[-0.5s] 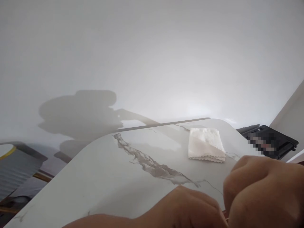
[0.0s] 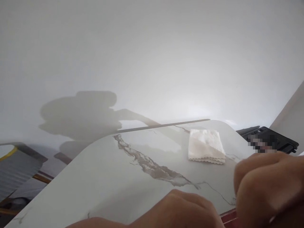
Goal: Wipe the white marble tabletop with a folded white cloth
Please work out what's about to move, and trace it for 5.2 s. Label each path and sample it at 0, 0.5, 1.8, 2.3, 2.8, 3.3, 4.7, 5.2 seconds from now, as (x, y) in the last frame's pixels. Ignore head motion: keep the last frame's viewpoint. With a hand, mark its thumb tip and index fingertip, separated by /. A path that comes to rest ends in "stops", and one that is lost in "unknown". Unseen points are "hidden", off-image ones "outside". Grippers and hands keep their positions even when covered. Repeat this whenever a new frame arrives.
folded white cloth: (206, 146) (206, 146) outside outside (113, 209) (132, 189) (129, 188) (122, 208)

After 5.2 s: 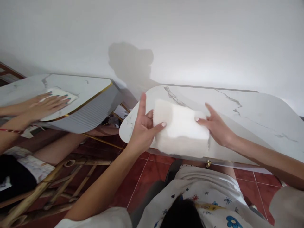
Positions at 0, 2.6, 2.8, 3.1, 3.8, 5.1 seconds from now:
folded white cloth: (181, 128) (171, 124) (174, 124) (172, 123) (166, 128) (152, 102)
left hand: (170, 123)/(148, 97) (160, 107)/(158, 93) (176, 114)/(166, 104) (168, 114)/(162, 105) (165, 116)/(167, 107) (148, 95)/(150, 93)

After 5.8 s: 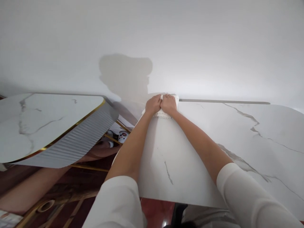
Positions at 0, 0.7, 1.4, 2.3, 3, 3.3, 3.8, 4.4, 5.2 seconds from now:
folded white cloth: (161, 106) (156, 124) (150, 171) (169, 122) (171, 105) (171, 112) (160, 146) (178, 169) (183, 112)
left hand: (160, 99)/(162, 98) (154, 117)/(156, 112) (146, 163)/(148, 145) (166, 115)/(169, 110) (169, 100)/(171, 95) (169, 106)/(171, 100) (158, 137)/(160, 124) (175, 161)/(175, 143) (181, 107)/(183, 101)
right hand: (163, 99)/(162, 98) (155, 119)/(156, 113) (150, 169)/(149, 150) (170, 116)/(172, 110) (172, 100)/(174, 96) (172, 107)/(174, 100) (161, 140)/(165, 126) (179, 165)/(179, 146) (186, 108)/(185, 103)

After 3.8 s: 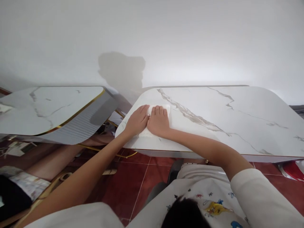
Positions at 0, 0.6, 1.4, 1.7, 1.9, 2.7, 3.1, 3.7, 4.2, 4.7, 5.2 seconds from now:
folded white cloth: (151, 121) (164, 135) (173, 97) (172, 92) (173, 92) (173, 113) (171, 132) (186, 119) (186, 97) (185, 91) (185, 95)
left hand: (149, 113)/(152, 105) (162, 129)/(163, 118) (171, 92)/(173, 87) (171, 87)/(173, 83) (171, 87)/(172, 83) (171, 107)/(173, 101) (168, 127)/(168, 116) (183, 114)/(183, 106) (183, 92)/(183, 87) (183, 86)/(184, 83) (183, 90)/(184, 85)
right hand: (151, 115)/(155, 105) (165, 130)/(166, 118) (174, 92)/(174, 89) (174, 87)/(174, 85) (174, 87)/(174, 85) (174, 108)/(175, 101) (171, 128)/(172, 116) (187, 114)/(185, 107) (187, 93)/(186, 88) (186, 86)/(185, 84) (186, 91)/(186, 86)

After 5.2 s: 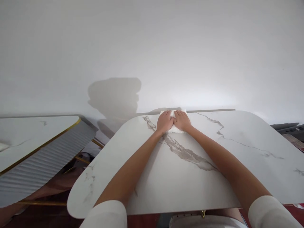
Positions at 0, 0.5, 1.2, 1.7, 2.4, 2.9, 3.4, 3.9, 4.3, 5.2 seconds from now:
folded white cloth: (173, 122) (171, 148) (168, 172) (174, 131) (174, 117) (182, 117) (186, 125) (191, 162) (196, 179) (206, 145)
left hand: (172, 117)/(172, 112) (166, 141)/(168, 132) (163, 161)/(167, 150) (171, 126)/(173, 120) (172, 112)/(174, 108) (181, 113)/(181, 108) (184, 120)/(184, 115) (188, 155)/(188, 142) (192, 168)/(192, 150) (202, 138)/(203, 133)
right hand: (175, 118)/(175, 112) (171, 142)/(170, 132) (171, 164)/(168, 149) (176, 128)/(174, 120) (175, 113)/(174, 110) (184, 114)/(182, 109) (188, 121)/(186, 115) (193, 158)/(190, 143) (198, 170)/(192, 153) (206, 139)/(203, 130)

